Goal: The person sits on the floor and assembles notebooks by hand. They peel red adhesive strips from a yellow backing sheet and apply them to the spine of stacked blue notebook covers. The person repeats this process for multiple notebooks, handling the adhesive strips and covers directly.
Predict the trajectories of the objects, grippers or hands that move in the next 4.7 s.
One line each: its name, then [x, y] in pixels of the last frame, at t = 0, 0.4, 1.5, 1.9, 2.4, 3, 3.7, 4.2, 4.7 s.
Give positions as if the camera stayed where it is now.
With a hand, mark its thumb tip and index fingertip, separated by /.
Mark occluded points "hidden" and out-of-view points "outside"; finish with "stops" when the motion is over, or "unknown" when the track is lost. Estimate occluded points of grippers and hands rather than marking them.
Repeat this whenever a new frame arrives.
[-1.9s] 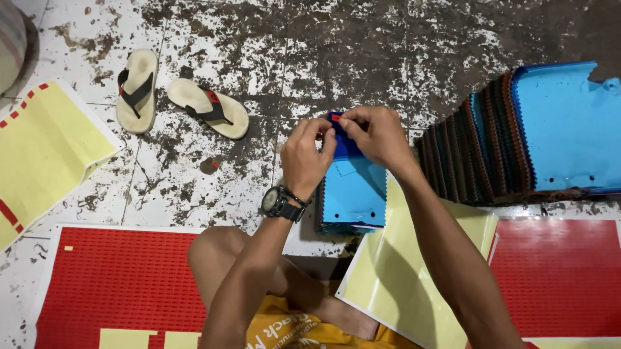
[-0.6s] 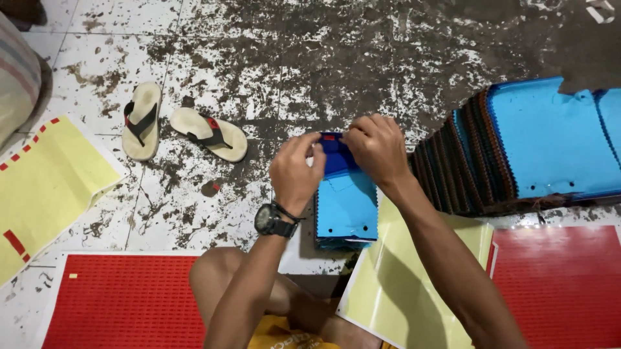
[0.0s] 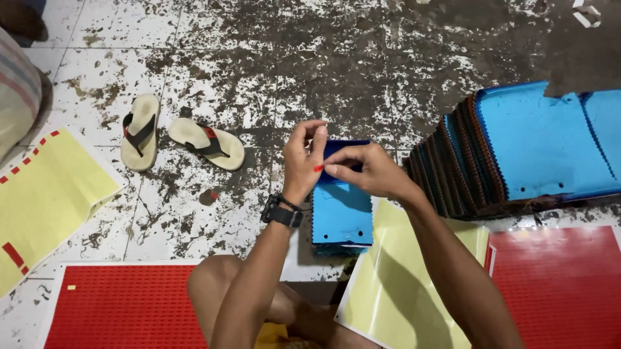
small red sticker: [318, 169] [322, 170] [323, 144] [323, 144] hidden hidden hidden hidden hidden
left hand: [324, 128]/[325, 124] [322, 129]/[321, 129] [319, 157]/[319, 153] [318, 160]/[323, 149] [311, 152]/[321, 137] [309, 172]/[324, 164] [322, 175]/[322, 173] [367, 217]/[372, 212] [462, 332]/[485, 336]
right hand: [329, 172]/[324, 165] [326, 172]/[323, 167] [332, 149]/[333, 150] [335, 151]/[338, 144] [345, 146]/[353, 152] [346, 171]/[333, 154] [346, 243]/[334, 233] [391, 260]/[395, 243] outside/[491, 345]

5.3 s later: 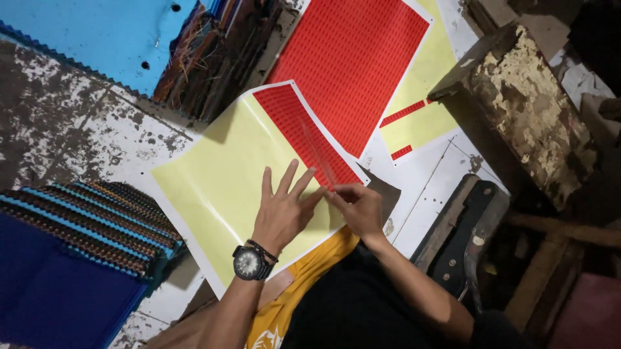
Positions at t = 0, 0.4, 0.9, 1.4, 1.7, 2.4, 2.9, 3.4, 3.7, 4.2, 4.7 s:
left hand: [312, 206]/[326, 189] [324, 204]/[324, 185] [328, 193]/[328, 192] [322, 196]/[322, 183] [324, 189]/[316, 182] [321, 191]/[308, 162] [312, 188]/[300, 160] [314, 188]/[314, 157] [328, 189]/[293, 155] [308, 182]/[302, 148] [308, 182]/[309, 151]
right hand: [324, 192]/[333, 184] [335, 191]/[335, 185] [329, 192]/[332, 181] [327, 190]/[332, 186] [338, 190]/[336, 177] [325, 185]/[330, 181] [323, 179]/[328, 175] [319, 179]/[325, 179] [328, 178]/[326, 177] [320, 179]/[323, 171] [319, 177]/[323, 175]

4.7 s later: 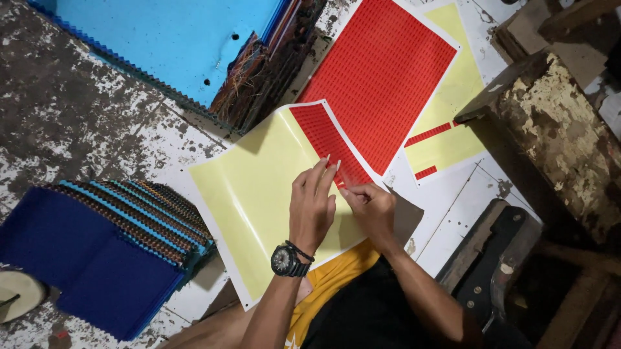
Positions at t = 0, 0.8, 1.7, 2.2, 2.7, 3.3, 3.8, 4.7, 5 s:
small stack of fabric swatches: [100, 257] [100, 257] [100, 257] [100, 257] [100, 257] [100, 257] [119, 245] [109, 257] [97, 267]
small red sticker: hidden hidden hidden hidden [35, 301] [2, 254] [18, 229] hidden hidden
small red sticker: hidden hidden [297, 216] [218, 272] outside hidden hidden [18, 308] [35, 300]
left hand: [331, 196]/[335, 166] [310, 184]/[291, 166] [289, 175]/[269, 161] [176, 220]/[182, 204] outside/[23, 313] [25, 266]/[20, 260] [33, 257]/[18, 245] outside outside
right hand: [342, 192]/[347, 190] [321, 219]/[328, 208] [316, 223]/[319, 218] [235, 220]/[237, 211] [65, 274]/[61, 276] [19, 246]/[12, 249] [37, 223]/[35, 220] [36, 240]/[46, 235] [18, 255]/[4, 253]

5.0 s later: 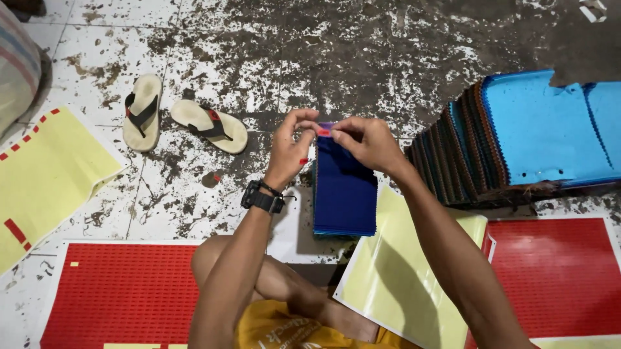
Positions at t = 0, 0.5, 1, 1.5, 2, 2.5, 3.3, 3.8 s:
left hand: [309, 132]/[318, 114] [319, 140]/[319, 134] [317, 142]/[322, 133] [317, 142]/[321, 132] [304, 129]/[307, 106] [313, 129]/[319, 111] [322, 143]/[325, 134] [321, 145]/[327, 131]
right hand: [335, 139]/[332, 132] [333, 131]/[330, 131] [332, 138]/[330, 135] [340, 124]/[348, 129] [337, 151]/[332, 142] [334, 142]/[330, 139] [335, 136]/[334, 138] [342, 130]/[343, 119]

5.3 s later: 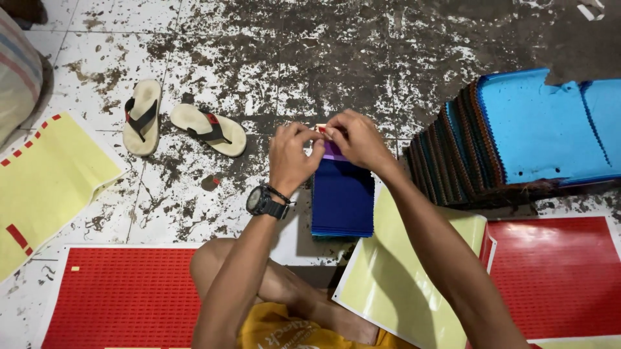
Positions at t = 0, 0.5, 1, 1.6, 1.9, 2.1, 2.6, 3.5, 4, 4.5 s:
small red sticker: hidden hidden hidden [314, 156] [317, 154] [318, 152] [323, 132] [323, 130] [325, 131] hidden
left hand: [319, 143]/[320, 140] [319, 143]/[321, 136] [317, 140]/[322, 132] [322, 116]/[322, 113] [314, 111]/[316, 116] [303, 111]/[307, 115] [315, 137]/[314, 133] [318, 143]/[323, 134] [315, 139]/[319, 132] [317, 114]/[323, 111]
right hand: [329, 134]/[328, 131] [329, 135]/[329, 133] [337, 127]/[345, 129] [325, 150]/[316, 145] [323, 155]/[318, 151] [325, 153]/[322, 152] [329, 135]/[326, 134] [331, 136]/[331, 133] [339, 128]/[346, 132] [326, 156]/[319, 153]

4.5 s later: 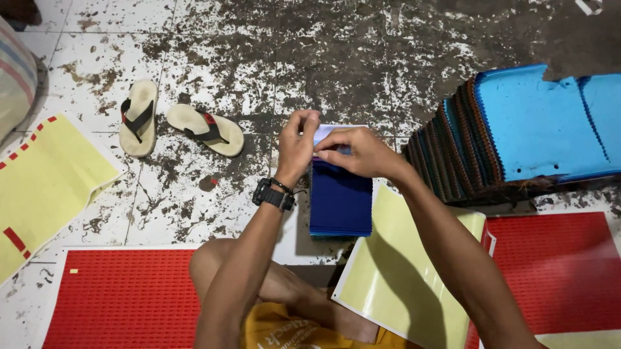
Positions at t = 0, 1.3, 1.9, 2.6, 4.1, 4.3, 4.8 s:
yellow backing sheet with a band of red stickers: [410, 269] [410, 269] [410, 269] [410, 269] [410, 269] [410, 269] [417, 257]
left hand: [314, 113]/[319, 110] [315, 142]/[319, 137] [314, 143]/[318, 135] [315, 145]/[323, 142] [325, 149]/[330, 145] [381, 191]/[387, 187] [468, 287]/[480, 286]
right hand: [323, 156]/[316, 152] [329, 138]/[328, 136] [330, 130]/[330, 125] [342, 157]/[345, 147] [337, 236]/[338, 209] [418, 227]/[427, 208] [483, 303]/[485, 298]

